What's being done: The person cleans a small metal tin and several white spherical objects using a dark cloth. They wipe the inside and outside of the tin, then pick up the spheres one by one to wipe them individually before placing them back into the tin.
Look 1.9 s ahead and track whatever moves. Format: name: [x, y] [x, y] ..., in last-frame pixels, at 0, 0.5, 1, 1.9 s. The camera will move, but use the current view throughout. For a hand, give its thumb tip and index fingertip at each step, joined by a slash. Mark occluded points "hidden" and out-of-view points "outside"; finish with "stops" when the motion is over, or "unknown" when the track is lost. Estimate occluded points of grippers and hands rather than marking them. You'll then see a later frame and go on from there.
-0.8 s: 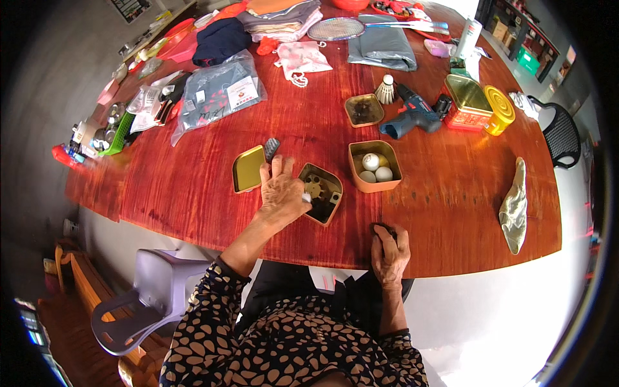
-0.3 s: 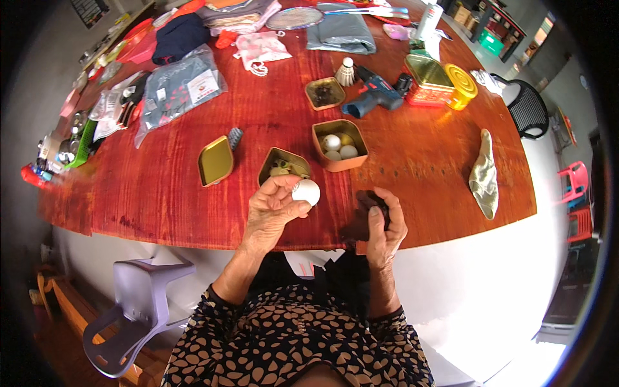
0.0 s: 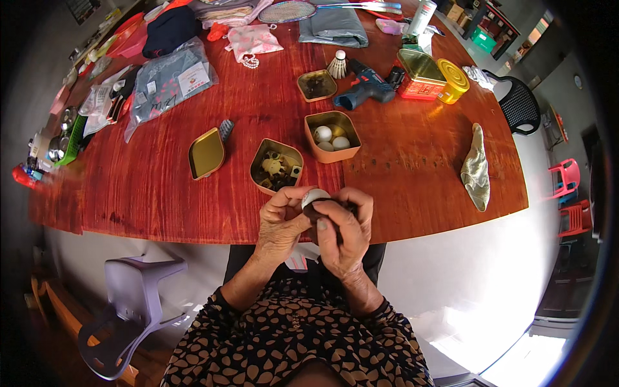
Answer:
white ping-pong ball: [315, 200] [316, 212] [327, 220] [325, 225]
dark brown cloth: [327, 212] [328, 216] [355, 222] [344, 233]
left hand: [313, 215]/[312, 191] [324, 228]/[317, 202] [325, 230]/[323, 207] [331, 243]/[327, 214]
right hand: [319, 217]/[319, 203] [333, 212]/[325, 194] [336, 230]/[356, 199] [343, 225]/[335, 218]

